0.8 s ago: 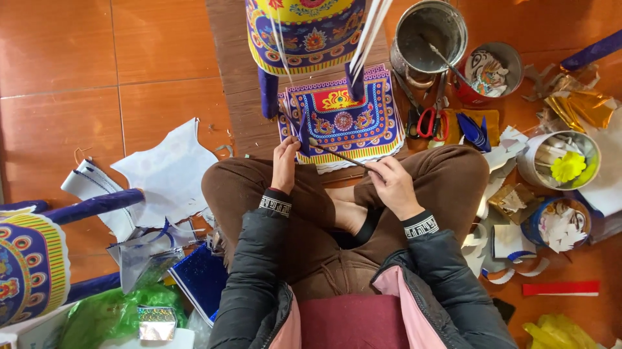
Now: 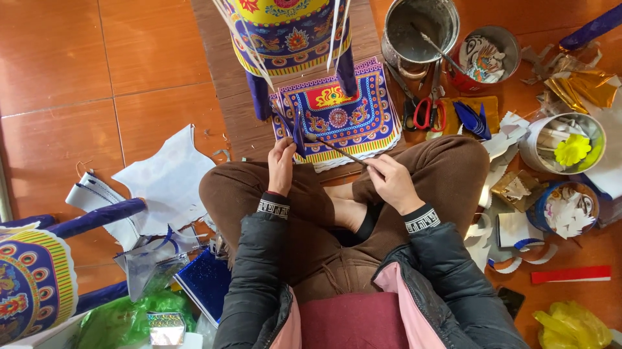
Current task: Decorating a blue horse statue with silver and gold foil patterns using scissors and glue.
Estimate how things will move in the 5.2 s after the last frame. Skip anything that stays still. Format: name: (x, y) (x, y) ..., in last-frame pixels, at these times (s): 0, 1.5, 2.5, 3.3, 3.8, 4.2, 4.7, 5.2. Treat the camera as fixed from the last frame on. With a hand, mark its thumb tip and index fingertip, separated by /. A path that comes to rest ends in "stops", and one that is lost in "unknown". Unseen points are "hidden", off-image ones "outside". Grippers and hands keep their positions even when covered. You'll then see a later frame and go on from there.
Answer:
thin dark glue brush: (343, 154) (328, 160) (453, 123) stops
blue and gold paper horse ear: (287, 124) (280, 124) (315, 129) outside hidden hidden hidden hidden
blue and gold paper horse ear: (298, 132) (293, 131) (326, 127) hidden hidden hidden hidden hidden
left hand: (295, 147)/(297, 152) (288, 143)/(294, 148) (326, 154)/(326, 150) unknown
right hand: (368, 167)/(361, 162) (366, 178)/(353, 167) (332, 152)/(324, 141) unknown

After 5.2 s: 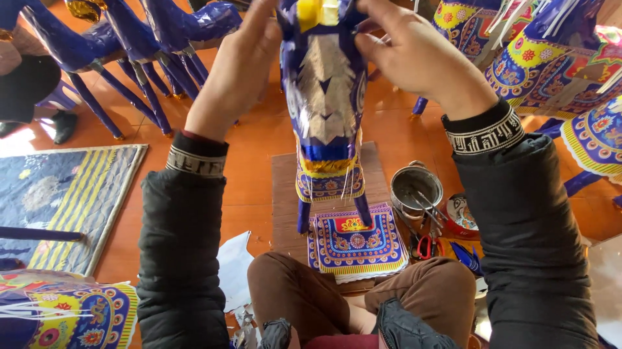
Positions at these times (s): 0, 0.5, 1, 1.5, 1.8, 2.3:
blue and gold paper horse ear: (284, 6) (280, 11) (272, 3) outside outside outside
blue and gold paper horse ear: (356, 10) (355, 8) (352, 5) outside outside outside
left hand: (279, 36)/outside (287, 33)/outside (302, 30)/outside (303, 4)/outside (292, 3)/outside outside
right hand: (357, 38)/(346, 8) (363, 43)/(348, 14) (373, 45)/(348, 14) (372, 27)/(346, 14) (375, 28)/(345, 11) (377, 24)/(344, 4)

